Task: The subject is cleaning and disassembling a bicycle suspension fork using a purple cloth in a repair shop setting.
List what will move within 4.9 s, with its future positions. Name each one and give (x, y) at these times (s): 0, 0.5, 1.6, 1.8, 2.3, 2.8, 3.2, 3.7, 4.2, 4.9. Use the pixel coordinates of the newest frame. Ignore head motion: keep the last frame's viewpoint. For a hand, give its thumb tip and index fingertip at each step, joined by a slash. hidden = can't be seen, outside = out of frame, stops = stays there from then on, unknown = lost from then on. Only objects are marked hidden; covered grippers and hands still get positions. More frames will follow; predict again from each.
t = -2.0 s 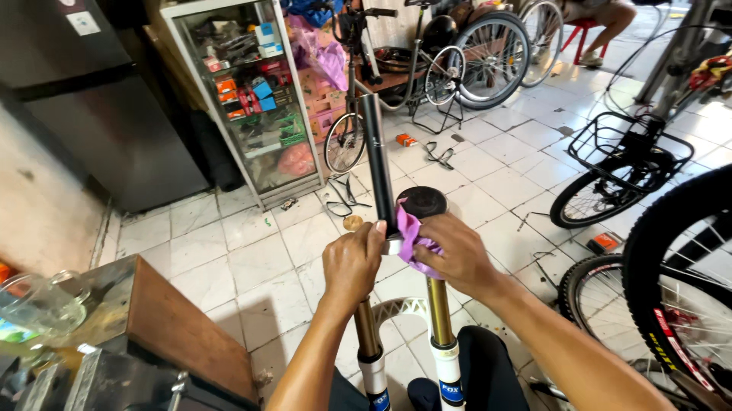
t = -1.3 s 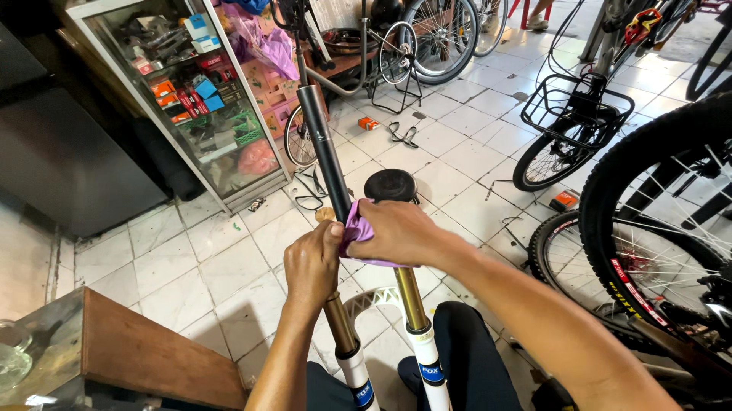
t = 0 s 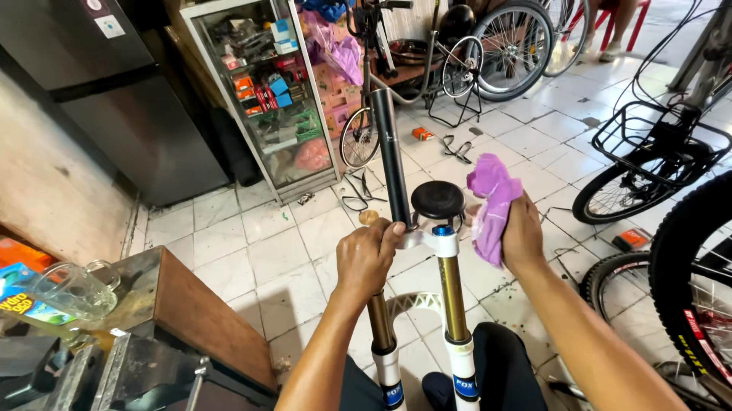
white bicycle suspension fork: (413, 280) (420, 281) (434, 283) (428, 287) (428, 284) (434, 276) (430, 275) (431, 279) (424, 284) (435, 285)
purple cloth: (492, 205) (449, 239) (348, 209) (406, 240) (398, 234) (418, 257) (407, 233) (407, 233) (385, 240) (397, 270)
left hand: (399, 222)/(391, 237) (368, 221)/(392, 224) (338, 213)/(340, 204) (405, 245)/(397, 237) (399, 237)/(395, 235) (407, 258)/(391, 224) (421, 249)/(401, 217) (418, 251)/(401, 232) (381, 240)/(383, 225) (371, 261)/(386, 259)
right hand: (494, 190)/(483, 194) (444, 231)/(438, 230) (400, 197)/(399, 203) (396, 196)/(391, 204) (401, 203)/(399, 209) (440, 211)/(448, 230) (439, 210)/(446, 227) (437, 210)/(441, 231) (436, 213)/(441, 230) (448, 217)/(456, 235)

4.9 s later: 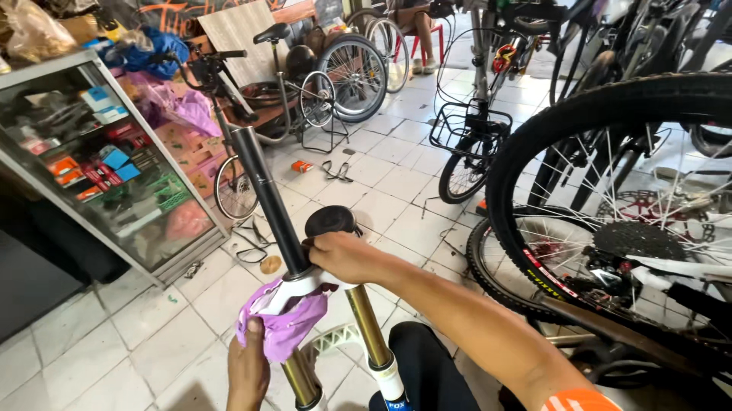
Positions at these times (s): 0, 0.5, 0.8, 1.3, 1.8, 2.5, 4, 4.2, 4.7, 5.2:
white bicycle suspension fork: (323, 320) (315, 323) (314, 324) (311, 317) (301, 327) (310, 317) (291, 332) (310, 327) (307, 322) (305, 322)
purple cloth: (284, 320) (254, 249) (270, 253) (322, 248) (296, 280) (299, 260) (316, 264) (291, 279) (314, 251) (314, 263)
left hand: (250, 323)/(272, 312) (257, 247)/(256, 248) (285, 252)/(287, 252) (279, 252)/(288, 255) (266, 259)/(279, 266) (269, 253)/(280, 259) (248, 270)/(260, 276) (262, 260)/(270, 270) stops
right hand: (311, 252)/(325, 265) (291, 264)/(285, 238) (290, 251)/(289, 247) (337, 242)/(339, 237) (288, 302)/(293, 273) (298, 291)/(309, 270) (320, 280)/(325, 270) (287, 308)/(295, 264) (322, 259)/(324, 254) (320, 259)/(316, 270)

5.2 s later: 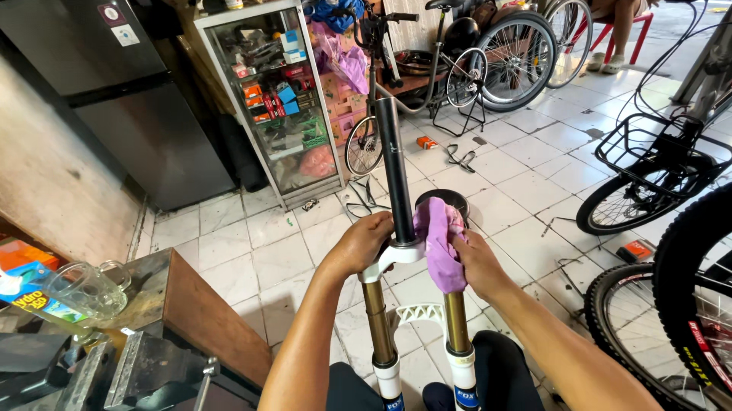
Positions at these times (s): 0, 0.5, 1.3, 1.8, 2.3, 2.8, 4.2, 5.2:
white bicycle suspension fork: (414, 291) (415, 294) (413, 294) (408, 292) (415, 266) (406, 315) (388, 301) (413, 299)
purple cloth: (441, 242) (450, 247) (445, 252) (460, 283) (495, 277) (441, 297) (462, 308) (458, 305)
left hand: (393, 218)/(398, 230) (394, 214)/(398, 226) (395, 221)/(399, 233) (388, 148)/(398, 160) (410, 89)/(417, 132) (369, 130)/(401, 157) (374, 158)/(366, 178) (410, 155)/(403, 178)
right hand: (449, 240)/(441, 249) (454, 242)/(442, 248) (439, 259)/(451, 245) (454, 265)/(454, 256) (516, 260)/(521, 233) (439, 276)/(432, 245) (448, 263)/(452, 249) (443, 242)/(431, 223)

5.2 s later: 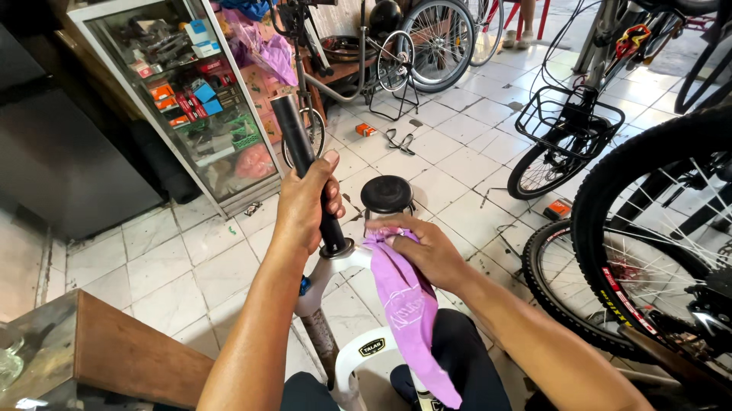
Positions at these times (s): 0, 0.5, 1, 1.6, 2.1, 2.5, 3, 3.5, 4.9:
purple cloth: (404, 299) (407, 301) (393, 293) (386, 301) (378, 330) (438, 294) (391, 289) (393, 279) (364, 247)
left hand: (334, 150)/(330, 176) (326, 152)/(321, 175) (329, 152)/(325, 175) (328, 152)/(324, 174) (321, 156)/(315, 174) (317, 153)/(314, 176) (326, 151)/(321, 170) (335, 154)/(331, 172) (338, 153)/(334, 165)
right hand: (381, 237)/(367, 218) (379, 246)/(371, 241) (373, 251)/(378, 238) (375, 251)/(380, 241) (387, 284)/(387, 275) (413, 254)/(405, 247) (369, 261)/(372, 235) (371, 251)/(378, 239) (362, 280)/(351, 269)

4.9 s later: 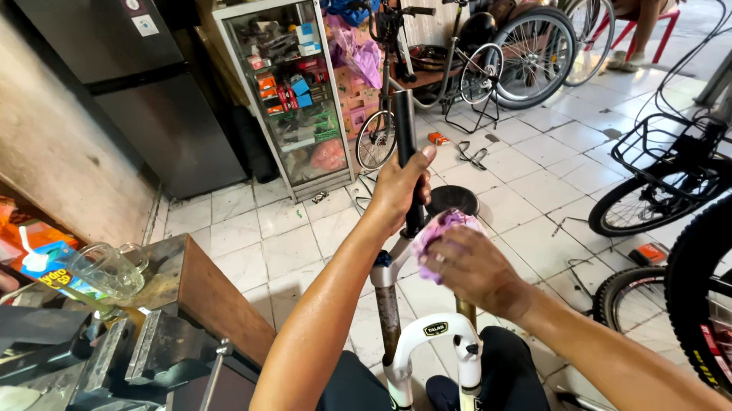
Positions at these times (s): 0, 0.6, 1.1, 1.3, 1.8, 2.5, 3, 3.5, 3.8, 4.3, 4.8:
white bicycle suspension fork: (426, 289) (414, 296) (413, 296) (411, 296) (416, 295) (417, 290) (415, 292) (406, 290) (415, 290) (416, 288) (412, 272)
purple cloth: (440, 240) (474, 305) (454, 324) (455, 329) (449, 301) (462, 335) (479, 326) (429, 287) (427, 288) (454, 379) (451, 400)
left hand: (431, 150)/(424, 162) (413, 152)/(401, 167) (410, 153)/(402, 166) (410, 155)/(396, 170) (421, 151)/(414, 166) (415, 152)/(406, 167) (410, 153)/(400, 166) (403, 152)/(397, 164) (412, 155)/(405, 166) (410, 150)/(401, 164) (353, 107)/(366, 126)
right hand: (433, 270)/(425, 258) (491, 272)/(465, 289) (460, 296)/(442, 289) (461, 303)/(444, 295) (451, 281)/(447, 275) (469, 312)/(453, 310) (473, 323)/(473, 307) (414, 333)/(413, 324) (418, 330)/(420, 323) (474, 348)/(459, 352) (459, 358)/(432, 347)

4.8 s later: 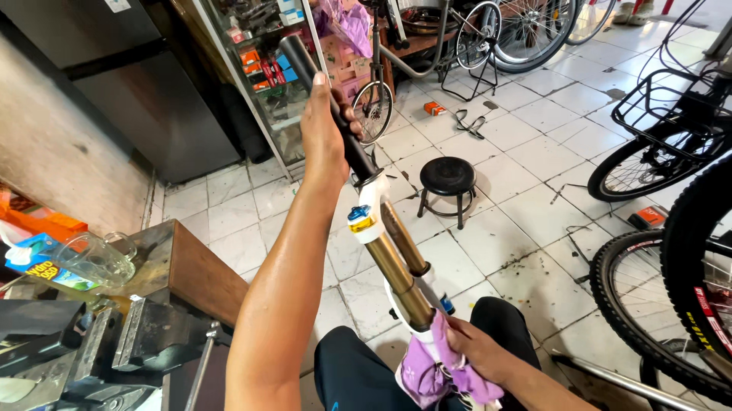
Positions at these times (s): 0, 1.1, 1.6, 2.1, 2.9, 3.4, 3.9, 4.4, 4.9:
white bicycle suspension fork: (395, 245) (402, 249) (399, 251) (419, 269) (414, 350) (418, 372) stops
purple cloth: (440, 368) (478, 324) (498, 344) (515, 290) (493, 387) (505, 384) (470, 394) (536, 366) (467, 345)
left hand: (319, 73)/(336, 93) (348, 92)/(351, 120) (318, 100)/(331, 121) (294, 214)/(297, 221) (289, 315)/(299, 325) (298, 359)/(305, 368) (427, 349)/(417, 338) (435, 345)/(430, 328) (430, 347)/(426, 327)
right hand: (446, 327)/(423, 317) (460, 318)/(478, 290) (471, 327)/(485, 300) (506, 302)/(514, 276) (494, 404)/(485, 371) (497, 371)/(492, 362) (462, 379)/(476, 388) (516, 337)/(522, 331) (462, 349)/(461, 342)

